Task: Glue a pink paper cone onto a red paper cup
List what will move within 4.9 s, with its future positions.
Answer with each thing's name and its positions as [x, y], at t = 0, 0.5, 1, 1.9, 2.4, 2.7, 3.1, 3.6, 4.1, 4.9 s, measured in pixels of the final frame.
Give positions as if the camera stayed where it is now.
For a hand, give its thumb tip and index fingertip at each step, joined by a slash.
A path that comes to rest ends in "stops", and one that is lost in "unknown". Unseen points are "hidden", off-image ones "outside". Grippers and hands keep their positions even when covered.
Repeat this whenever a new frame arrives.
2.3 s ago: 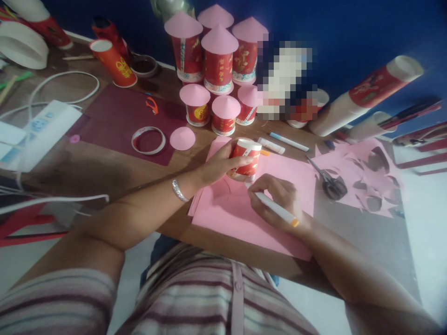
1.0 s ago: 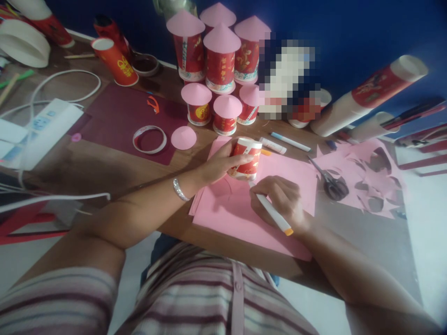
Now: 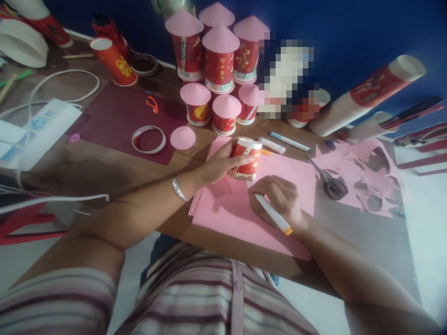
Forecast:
left hand: [255, 157]/[252, 146] [256, 158]/[253, 146] [257, 159]/[253, 146] [249, 149]/[251, 136] [257, 161]/[251, 149] [255, 156]/[251, 141] [256, 158]/[253, 147] stops
right hand: [256, 190]/[253, 197] [255, 189]/[252, 197] [254, 190]/[253, 197] [252, 196]/[252, 203] [250, 198]/[249, 206] [256, 191]/[255, 197] stops

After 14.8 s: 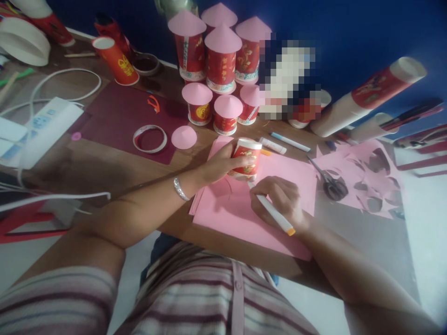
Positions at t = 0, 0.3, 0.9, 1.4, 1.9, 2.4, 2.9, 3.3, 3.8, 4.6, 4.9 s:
short red paper cup: [247, 158] [247, 158] [247, 159] [247, 160] [244, 156] [244, 157] [243, 157] [243, 157] [242, 154] [263, 168] [263, 168]
white marker with orange end: [272, 209] [272, 209] [271, 208] [275, 207] [274, 212] [272, 211] [273, 211] [273, 209] [282, 183] [274, 164] [286, 162]
right hand: [257, 191]/[255, 198] [257, 191]/[255, 198] [256, 190]/[253, 196] [256, 191]/[255, 196] [254, 195]/[254, 203] [253, 195]/[251, 202] [254, 193]/[254, 198] [254, 192]/[254, 195] [270, 175]/[263, 169] [270, 163]/[263, 154] [276, 155]/[270, 151]

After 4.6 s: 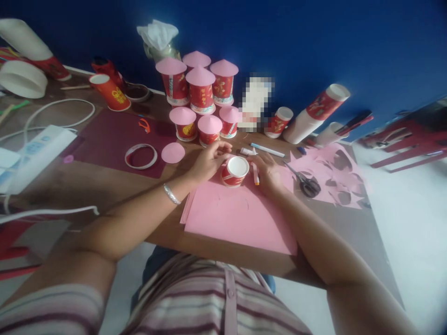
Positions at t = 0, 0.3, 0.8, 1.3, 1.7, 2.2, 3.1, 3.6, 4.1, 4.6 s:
white marker with orange end: [255, 170] [263, 167] [266, 158] [265, 159] [260, 157] [256, 163] hidden hidden hidden [257, 161]
orange marker cap: hidden hidden [242, 149] [244, 154] [242, 154] [242, 160] hidden hidden hidden [240, 157]
white marker with blue end: [268, 150] [268, 150] [268, 150] [268, 150] [268, 150] [268, 150] [254, 152] [265, 155] [285, 142] [272, 114]
blue marker cap: [256, 145] [256, 145] [256, 145] [256, 145] [256, 145] [256, 145] [241, 149] [240, 152] [240, 156] [239, 160]
left hand: [232, 155]/[231, 149] [248, 157]/[244, 152] [244, 150]/[240, 149] [247, 155]/[244, 154] [244, 153]/[242, 153] [244, 161]/[242, 161] [243, 154]/[243, 145] [245, 156]/[243, 154] [238, 165]/[242, 166] [235, 154]/[238, 156]
right hand: [252, 170]/[244, 162] [254, 163]/[249, 159] [268, 152]/[260, 149] [259, 155]/[257, 161] [271, 148]/[269, 158] [264, 153]/[261, 153] [261, 156]/[259, 155] [264, 153]/[259, 154] [277, 148]/[269, 147] [269, 131]/[259, 126]

